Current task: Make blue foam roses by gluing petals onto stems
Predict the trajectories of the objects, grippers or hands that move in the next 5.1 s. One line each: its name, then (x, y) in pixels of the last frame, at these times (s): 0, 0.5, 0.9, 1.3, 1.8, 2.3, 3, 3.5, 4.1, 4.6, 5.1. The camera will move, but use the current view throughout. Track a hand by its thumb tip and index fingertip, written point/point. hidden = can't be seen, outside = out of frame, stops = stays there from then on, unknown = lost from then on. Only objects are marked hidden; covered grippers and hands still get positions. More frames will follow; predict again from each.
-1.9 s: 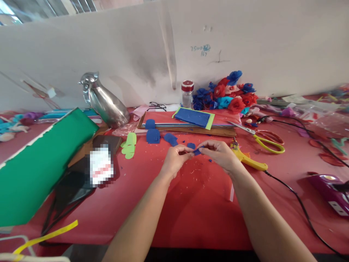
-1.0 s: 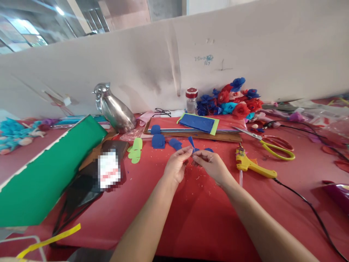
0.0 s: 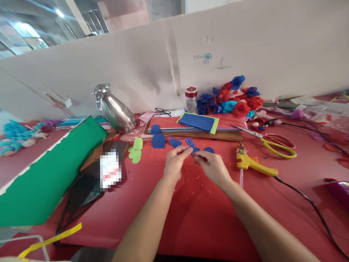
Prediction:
left hand: (194, 149)/(191, 150) (194, 150)/(191, 151) (195, 151)/(189, 154) (196, 151)/(191, 154) (196, 152)/(188, 156) (195, 152)/(185, 157) (196, 152)/(193, 154) (195, 152)/(189, 155) (194, 150)/(191, 151) stops
right hand: (195, 156)/(192, 160) (193, 159)/(193, 163) (192, 160)/(191, 163) (192, 160)/(190, 164) (190, 162)/(190, 165) (191, 162)/(189, 163) (190, 158)/(191, 161) stops

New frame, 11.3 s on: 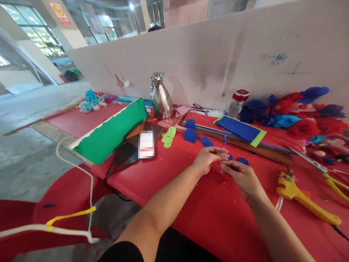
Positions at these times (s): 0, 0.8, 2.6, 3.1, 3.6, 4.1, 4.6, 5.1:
thin stem with rolled blue foam bud: (225, 142) (220, 141) (230, 144) (230, 144) (205, 137) (202, 136) (206, 133) (201, 132)
left hand: (227, 157)/(225, 153) (226, 153)/(222, 151) (228, 151)/(229, 153) (228, 151)/(228, 153) (205, 145)/(206, 145) (204, 142)/(203, 143) (207, 142)/(207, 143) (204, 140)/(203, 140)

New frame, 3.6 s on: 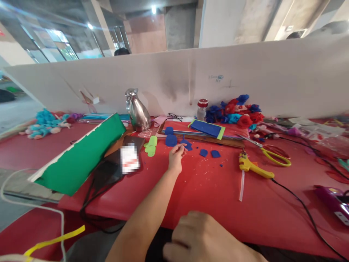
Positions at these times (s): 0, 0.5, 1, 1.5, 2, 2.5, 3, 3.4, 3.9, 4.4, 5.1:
blue foam petal: (203, 153) (203, 153) (203, 153) (203, 153) (203, 153) (203, 153) (201, 148) (192, 146) (194, 149) stops
left hand: (184, 145)/(185, 145) (183, 143)/(183, 144) (185, 143)/(185, 144) (182, 142)/(182, 142) (182, 142)/(183, 143) (187, 143)/(188, 146) (191, 147)/(190, 148) stops
right hand: (172, 255)/(171, 260) (222, 196)/(210, 193) (236, 191)/(232, 185) (215, 174)/(210, 175) (205, 155)/(205, 153) (206, 155)/(205, 155) (205, 152)/(203, 153) (196, 153)/(193, 153) stops

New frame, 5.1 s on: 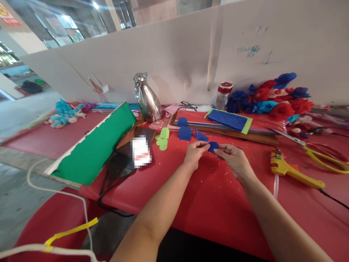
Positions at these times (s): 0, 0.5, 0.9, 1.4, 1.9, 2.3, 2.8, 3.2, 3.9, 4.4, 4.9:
right hand: (213, 150)/(215, 148) (217, 146)/(217, 149) (220, 145)/(219, 147) (222, 146)/(220, 148) (223, 146)/(220, 145) (216, 149)/(214, 151) (217, 147)/(215, 150) (222, 145)/(218, 145) (217, 146)/(216, 146) (214, 150)/(212, 150) (214, 150)/(213, 150)

